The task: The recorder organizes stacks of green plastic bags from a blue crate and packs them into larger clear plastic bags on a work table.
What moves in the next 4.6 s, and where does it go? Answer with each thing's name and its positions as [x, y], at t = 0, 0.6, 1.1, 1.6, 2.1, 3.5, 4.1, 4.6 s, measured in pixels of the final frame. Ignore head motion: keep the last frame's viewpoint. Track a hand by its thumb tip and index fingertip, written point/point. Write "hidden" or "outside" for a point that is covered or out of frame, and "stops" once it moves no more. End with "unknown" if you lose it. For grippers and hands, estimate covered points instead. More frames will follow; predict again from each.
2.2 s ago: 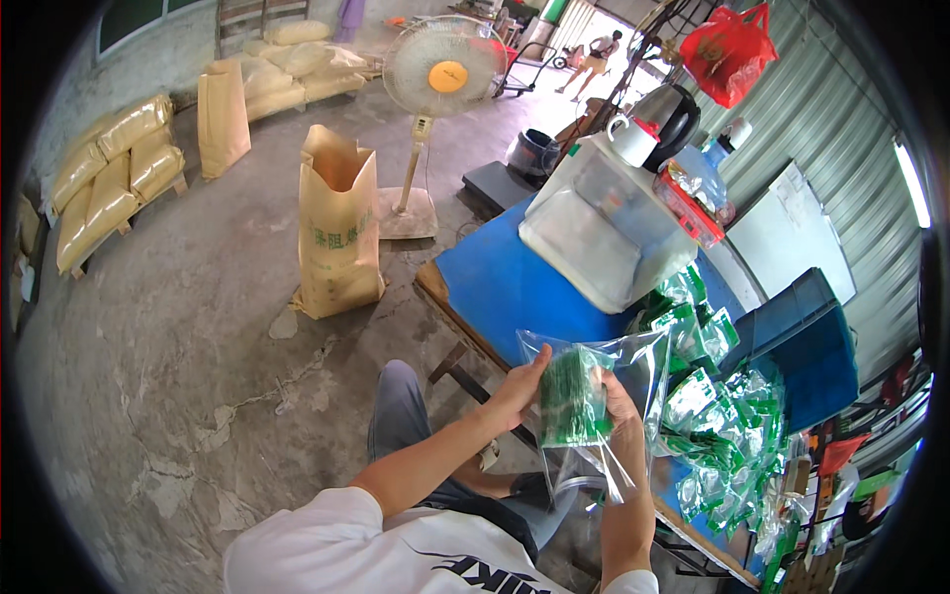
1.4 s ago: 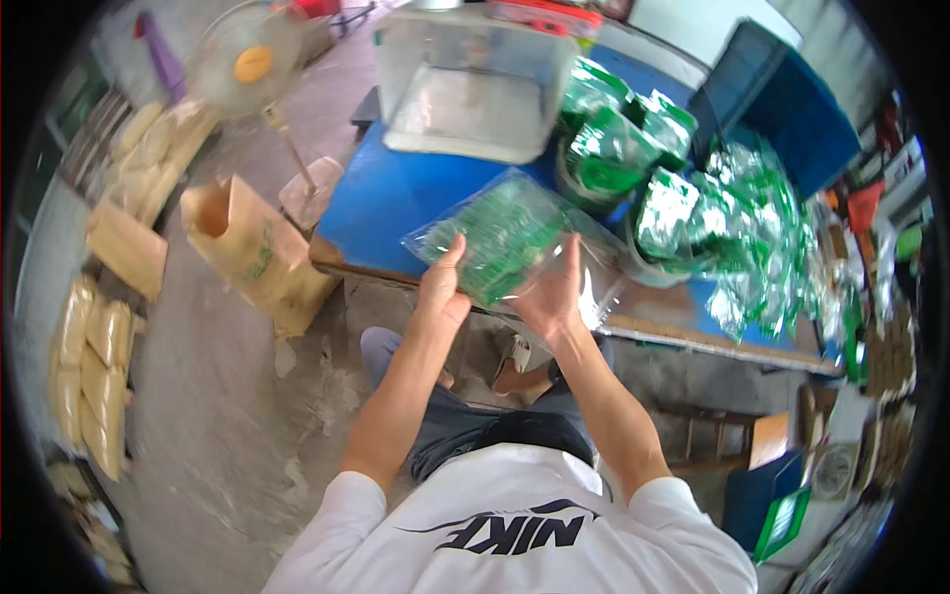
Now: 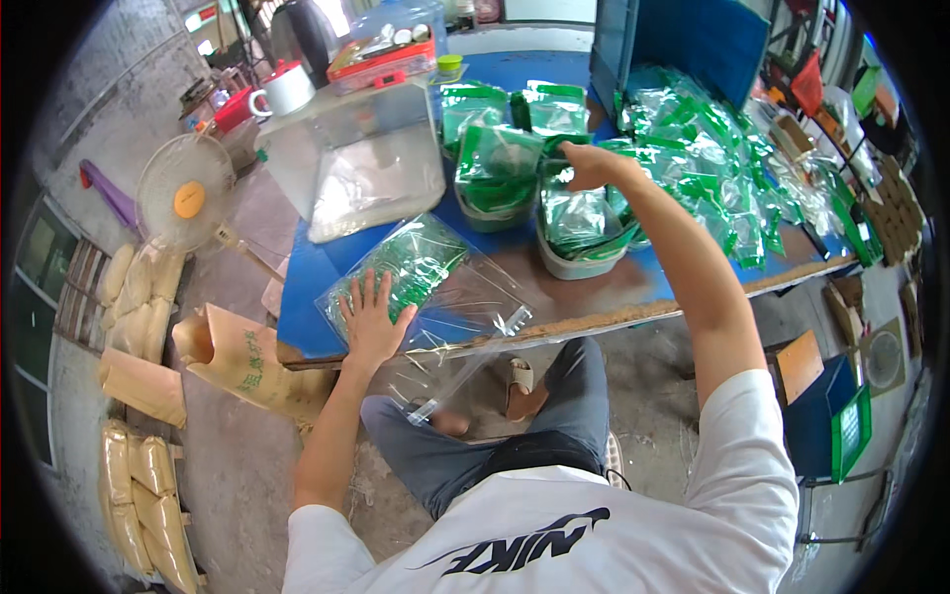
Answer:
large clear plastic bag with green bags inside: [419, 297] [363, 292] stops
stack of green plastic bags: [579, 212] [532, 216] [479, 274] [472, 257] [476, 263] [529, 307] [493, 303] [479, 269]
left hand: [410, 309]/[382, 274] [460, 288]/[385, 207] [486, 311]/[477, 268] [488, 307]/[455, 235] [492, 315]/[486, 277] [501, 312]/[464, 257] [453, 287]/[450, 278] [396, 334]/[391, 329]
right hand: [573, 190]/[562, 154] [544, 177]/[537, 170] [507, 293]/[493, 242] [479, 314]/[500, 248] [492, 317]/[511, 267] [576, 313]/[525, 309] [499, 332]/[544, 268] [489, 288]/[530, 233]

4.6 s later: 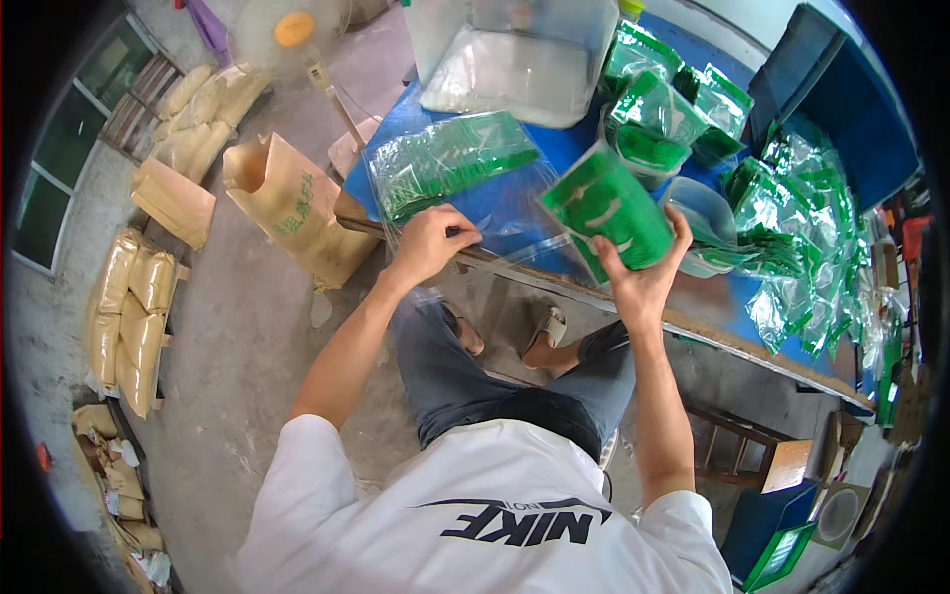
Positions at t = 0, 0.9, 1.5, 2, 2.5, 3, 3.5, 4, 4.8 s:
large clear plastic bag with green bags inside: [457, 181] [472, 166] [474, 184] [490, 183] [484, 197] [487, 199] [501, 198] [500, 200] [449, 173]
stack of green plastic bags: [606, 212] [554, 230] [485, 159] [500, 155] [520, 164] [524, 164] [539, 168] [532, 158] [491, 137]
stack of green plastic bags: [715, 248] [715, 248] [715, 248] [715, 248] [715, 248] [715, 248] [715, 248] [715, 248] [621, 235]
left hand: [477, 237]/[473, 229] [529, 192]/[521, 189] [455, 126]/[449, 120] [431, 143]/[438, 123] [446, 195]/[451, 132] [459, 171]/[453, 124] [466, 197]/[484, 138] [513, 223]/[531, 181] [603, 248]/[580, 155]
right hand: [602, 236]/[665, 204] [556, 212]/[552, 208] [495, 159]/[500, 164] [489, 161]/[495, 178] [505, 188]/[526, 195] [553, 207]/[551, 211] [491, 246]/[492, 242] [720, 251]/[722, 200] [628, 202]/[626, 195]

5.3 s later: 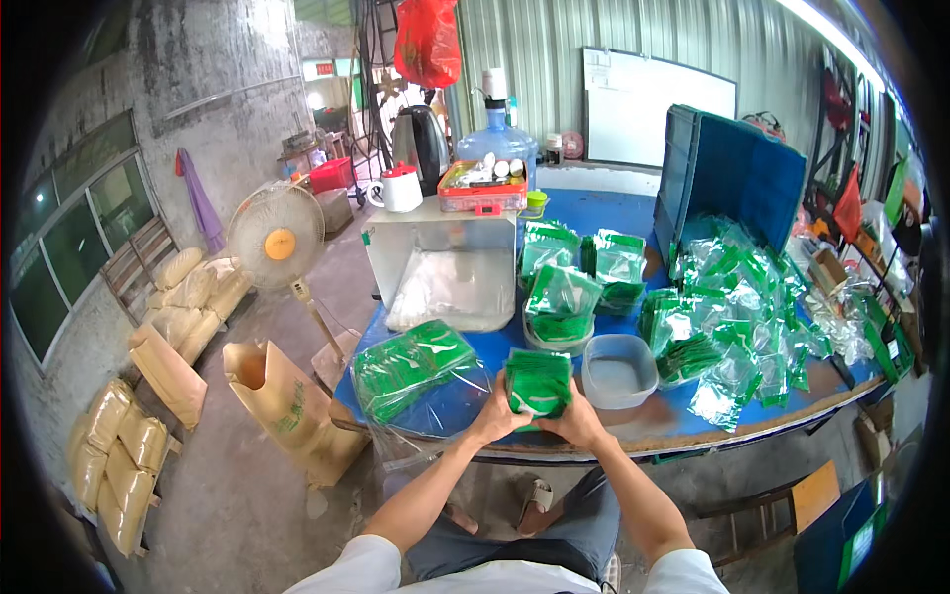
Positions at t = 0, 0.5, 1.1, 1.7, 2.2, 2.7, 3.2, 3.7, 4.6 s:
large clear plastic bag with green bags inside: [420, 382] [420, 382] [420, 382] [420, 382] [420, 382] [412, 364] [412, 366] [412, 366] [438, 382]
stack of green plastic bags: [537, 383] [542, 375] [578, 398] [572, 453] [490, 451] [519, 451] [483, 425] [485, 406] [476, 382]
left hand: [534, 415]/[516, 367] [535, 410]/[517, 348] [547, 422]/[537, 382] [537, 445]/[567, 422] [455, 422]/[454, 390] [430, 391]/[430, 390] [456, 380]/[451, 378] [451, 380]/[449, 379] [512, 367]/[503, 367]
right hand: [534, 427]/[552, 374] [535, 415]/[557, 363] [585, 411]/[571, 409] [571, 412]/[558, 409] [506, 430]/[495, 428] [514, 436]/[507, 436] [488, 406]/[485, 413] [492, 385]/[490, 390] [483, 362]/[469, 370]

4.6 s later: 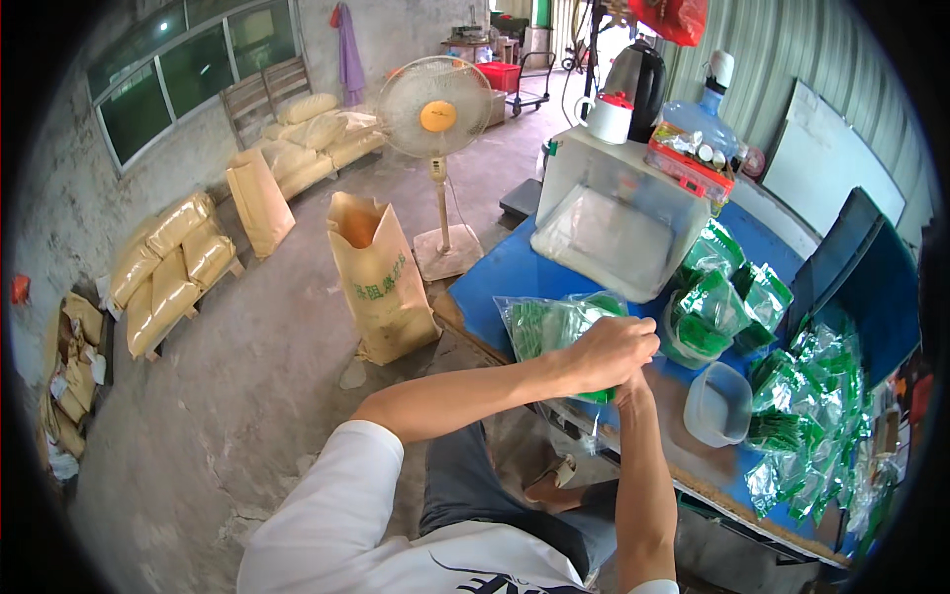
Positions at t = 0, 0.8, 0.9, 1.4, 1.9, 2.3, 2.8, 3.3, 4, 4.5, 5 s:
large clear plastic bag with green bags inside: [564, 334] [570, 350] [582, 354] [566, 365] [583, 362] [591, 363] [597, 355] [598, 356] [577, 347] [584, 338] [575, 335]
stack of green plastic bags: [594, 349] [588, 337] [588, 335] [569, 355] [584, 348] [589, 350] [595, 341] hidden hidden hidden hidden
small translucent plastic tub: [718, 404] [718, 404] [718, 404] [718, 404] [718, 404] [718, 404] [718, 404] [718, 404] [710, 429] [800, 565] [826, 516]
left hand: [645, 358]/[638, 353] [563, 287]/[560, 300] [560, 288]/[560, 304] [570, 313]/[572, 304] [538, 343]/[540, 314] [535, 369]/[544, 335] [554, 362]/[547, 309] [599, 367]/[607, 320] [556, 365]/[579, 317] [580, 369]/[593, 320] [563, 352]/[576, 300]
right hand: [611, 333]/[589, 332] [641, 322]/[602, 311] [634, 313]/[590, 303] [624, 333]/[614, 348] [559, 413]/[563, 411] [575, 399]/[568, 405] [615, 352]/[603, 362] [668, 422]/[679, 416] [681, 463]/[686, 452] [772, 591]/[784, 575] [827, 489]/[840, 485]

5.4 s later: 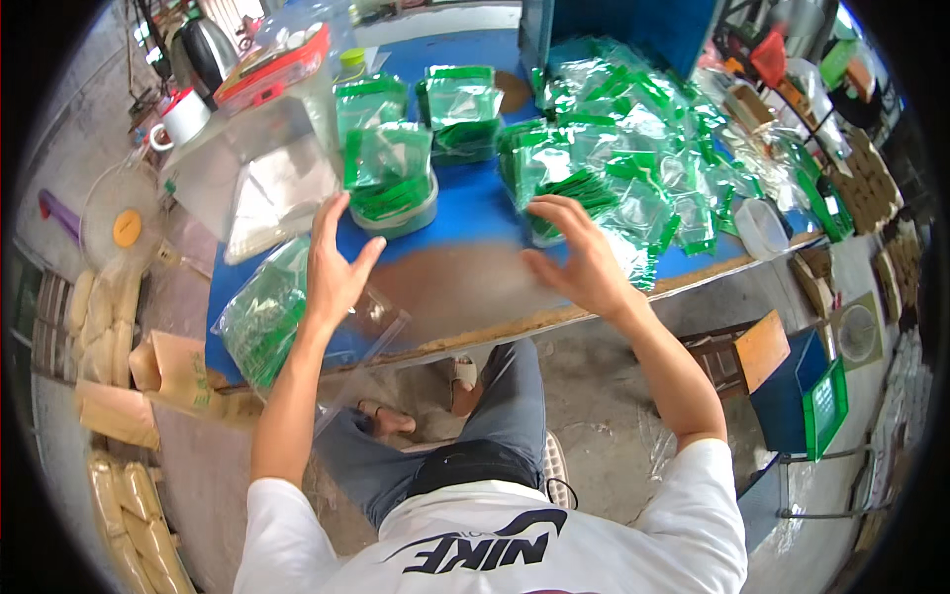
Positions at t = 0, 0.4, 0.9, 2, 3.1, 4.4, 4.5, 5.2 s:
stack of green plastic bags: [574, 196] [567, 203] [563, 174] [436, 267] [444, 260] [473, 327] [473, 327] [481, 338]
left hand: [377, 241]/[345, 193] [461, 413]/[462, 380] [455, 426]/[460, 386] [445, 311]/[410, 232] [446, 310]/[431, 254] [433, 320]/[410, 262] [433, 322]/[411, 263] [432, 338]/[446, 302]
right hand: [544, 251]/[547, 200] [588, 208]/[561, 170] [577, 178]/[571, 156] [449, 317]/[456, 241] [452, 312]/[464, 255] [496, 313]/[452, 306] [497, 312]/[453, 306] [501, 320]/[455, 312]

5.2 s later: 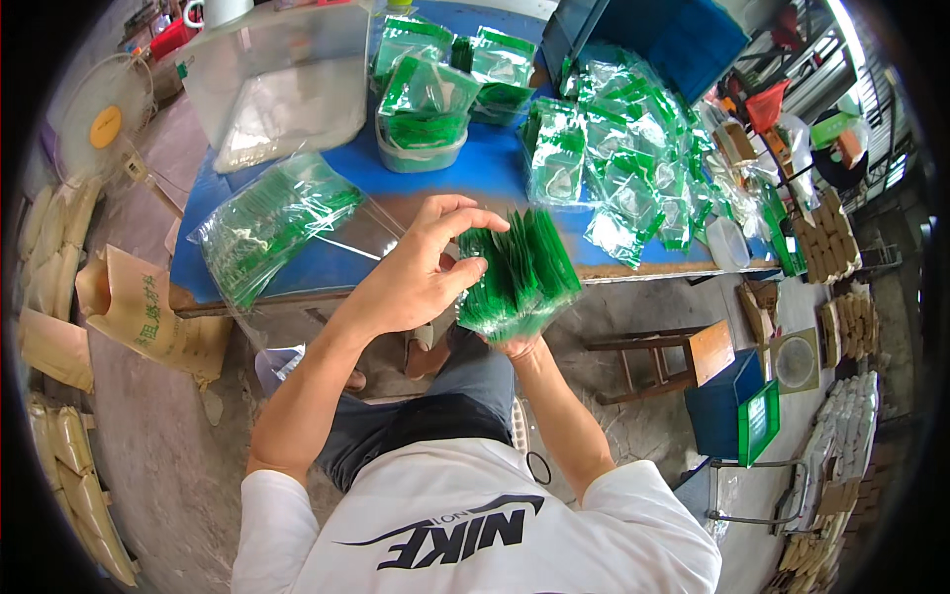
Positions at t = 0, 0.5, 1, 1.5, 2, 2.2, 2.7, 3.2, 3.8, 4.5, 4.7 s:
large clear plastic bag with green bags inside: [285, 238] [285, 238] [285, 238] [285, 238] [285, 238] [285, 238] [285, 238] [285, 238] [291, 238] [308, 223] [302, 228]
stack of green plastic bags: [517, 273] [511, 280] [491, 282] [472, 279] [470, 280] [460, 277] [453, 318] [487, 210] [482, 217] [356, 248] [331, 203]
left hand: [477, 264]/[500, 230] [465, 272]/[484, 248] [466, 288]/[485, 275] [439, 307]/[421, 306] [442, 320]/[430, 281] [424, 288]/[410, 251] [403, 262]/[406, 294] [306, 314]/[314, 261] [306, 295]/[307, 279] [313, 231]/[312, 223] [366, 242]/[364, 230]
right hand: [528, 263]/[484, 249] [518, 265]/[484, 258] [527, 286]/[485, 272] [488, 293]/[483, 265] [496, 289]/[478, 275] [473, 293]/[475, 266] [438, 341]/[468, 281] [482, 235]/[537, 201] [476, 239]/[530, 201] [359, 232]/[366, 225] [323, 194]/[360, 207]

